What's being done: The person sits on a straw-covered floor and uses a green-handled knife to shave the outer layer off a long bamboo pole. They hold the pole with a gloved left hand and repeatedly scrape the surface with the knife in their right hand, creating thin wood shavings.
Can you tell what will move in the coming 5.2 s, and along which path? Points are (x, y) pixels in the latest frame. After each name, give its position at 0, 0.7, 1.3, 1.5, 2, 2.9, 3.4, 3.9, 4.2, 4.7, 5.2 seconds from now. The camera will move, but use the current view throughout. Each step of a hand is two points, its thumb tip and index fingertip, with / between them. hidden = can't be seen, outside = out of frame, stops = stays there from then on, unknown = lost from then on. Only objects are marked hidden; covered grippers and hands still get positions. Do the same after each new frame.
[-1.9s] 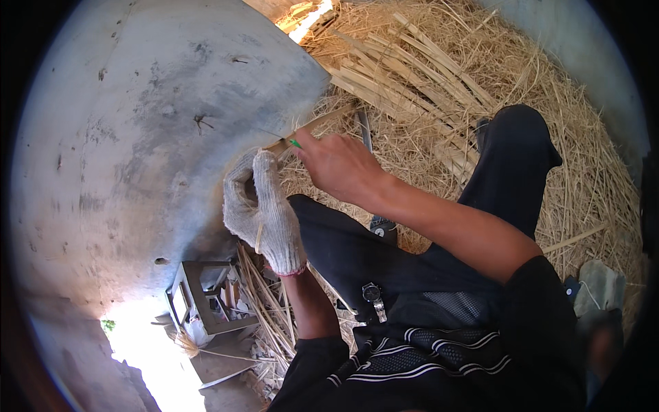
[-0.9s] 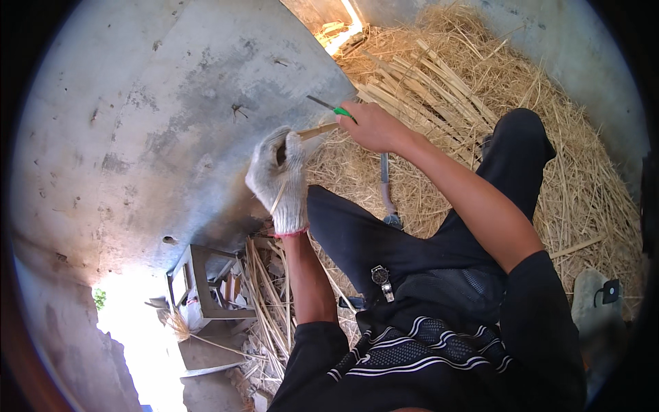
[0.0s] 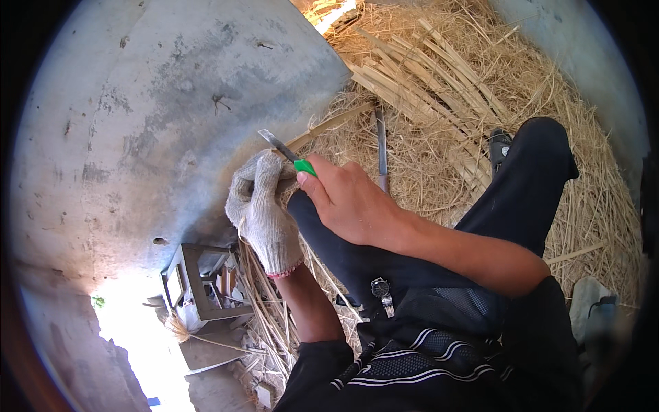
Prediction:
green-handled knife: (302, 165) (304, 159) (306, 156) (309, 155) (304, 155) (301, 175) (322, 155) (311, 162) (317, 157) (332, 153) (311, 169)
long bamboo strip: (319, 128) (323, 124) (327, 121) (329, 122) (330, 129) (324, 130) (324, 133) (334, 125) (337, 126) (340, 129) (334, 129)
left hand: (267, 161)/(266, 156) (272, 156)/(272, 151) (278, 153)/(275, 148) (285, 150)/(281, 146) (277, 159)/(275, 156) (280, 170)/(278, 171) (294, 173)/(282, 169) (287, 164)/(282, 161) (296, 166)/(290, 162) (303, 167)/(298, 164) (296, 168)/(294, 167)
right hand: (302, 176)/(313, 177) (300, 168)/(311, 183) (302, 167)/(313, 184) (307, 167)/(318, 173) (311, 168)/(322, 162) (312, 183)/(318, 172) (324, 165)/(334, 160) (312, 169)/(323, 173) (316, 162)/(325, 179) (332, 159)/(343, 159) (324, 177)/(329, 173)

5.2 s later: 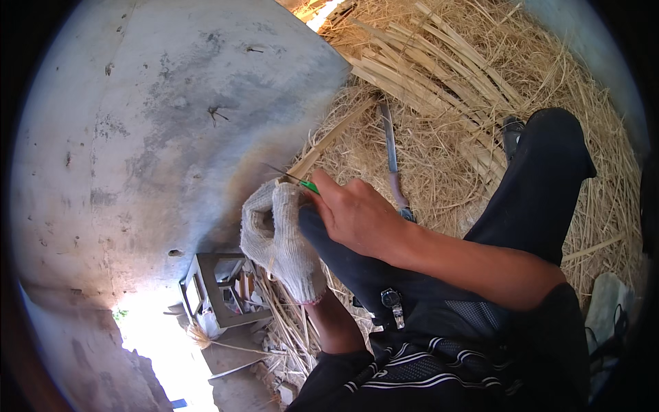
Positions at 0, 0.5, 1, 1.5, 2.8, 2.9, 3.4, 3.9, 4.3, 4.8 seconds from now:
green-handled knife: (307, 185) (313, 180) (338, 148) (344, 150) (323, 139) (299, 165) (293, 227) (301, 224) (304, 221) (296, 230)
long bamboo strip: (326, 141) (332, 136) (335, 142) (311, 149) (251, 219) (240, 225) (251, 233) (250, 215) (271, 208) (284, 198)
left hand: (288, 189)/(286, 188) (296, 184)/(293, 183) (307, 184)/(303, 184) (270, 192)/(268, 187) (167, 288)/(167, 273) (157, 292)/(155, 276) (146, 309)/(156, 281) (163, 315)/(158, 293) (227, 262)/(221, 253) (260, 241)/(254, 242)
right hand: (321, 194)/(328, 187) (324, 191)/(330, 180) (363, 160)/(363, 149) (346, 157)/(356, 158) (320, 152)/(332, 151) (297, 184)/(311, 179) (299, 241)/(300, 224) (303, 241)/(314, 227) (307, 237)/(320, 227) (307, 238)/(321, 230)

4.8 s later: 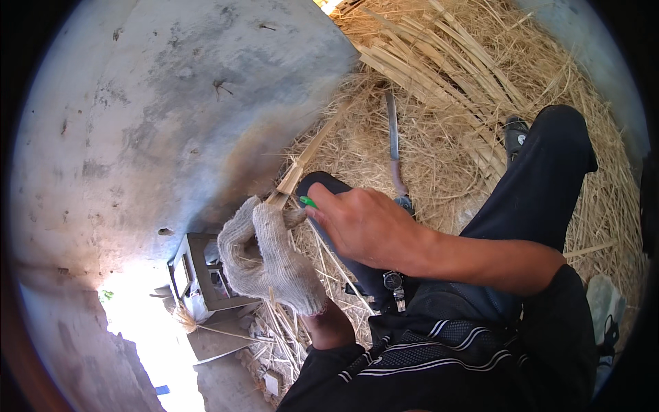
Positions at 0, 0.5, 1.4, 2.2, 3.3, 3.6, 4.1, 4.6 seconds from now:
green-handled knife: (307, 201) (310, 188) (314, 170) (338, 127) (320, 169) (319, 166) (318, 159) (310, 185)
long bamboo strip: (302, 163) (309, 154) (318, 153) (310, 152) (304, 158) stops
left hand: (271, 208)/(265, 209) (262, 200)/(255, 197) (277, 195)/(271, 195) (260, 184)/(257, 182) (288, 202)/(274, 193) (279, 193)/(274, 193) (259, 203)/(257, 203) (274, 204)/(265, 194)
right hand: (318, 210)/(332, 203) (414, 151)/(418, 146) (330, 175)/(331, 167) (343, 139)/(348, 132) (326, 176)/(334, 170) (394, 142)/(394, 140) (318, 165)/(329, 163) (316, 194)/(329, 187)

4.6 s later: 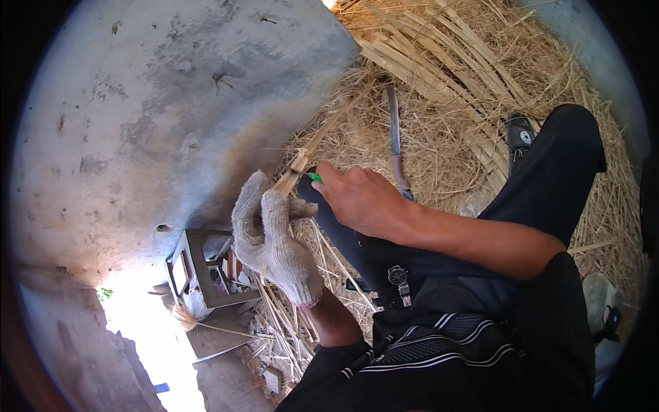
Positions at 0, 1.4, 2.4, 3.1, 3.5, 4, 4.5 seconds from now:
green-handled knife: (314, 177) (297, 196) (297, 186) (278, 180) (309, 152) (301, 164) (294, 159)
long bamboo strip: (309, 148) (302, 151) (300, 149) (289, 146) (302, 138) (309, 132) (304, 135)
left hand: (278, 196)/(268, 186) (276, 204)/(260, 194) (275, 201)/(261, 192) (265, 193)/(256, 186) (275, 181)/(264, 171) (282, 178)/(271, 171) (273, 179)/(265, 173)
right hand: (320, 187)/(333, 179) (301, 211)/(312, 197) (299, 198)/(315, 193) (296, 188)/(303, 180) (311, 163)/(322, 156) (296, 171)/(305, 176) (313, 167)/(315, 151)

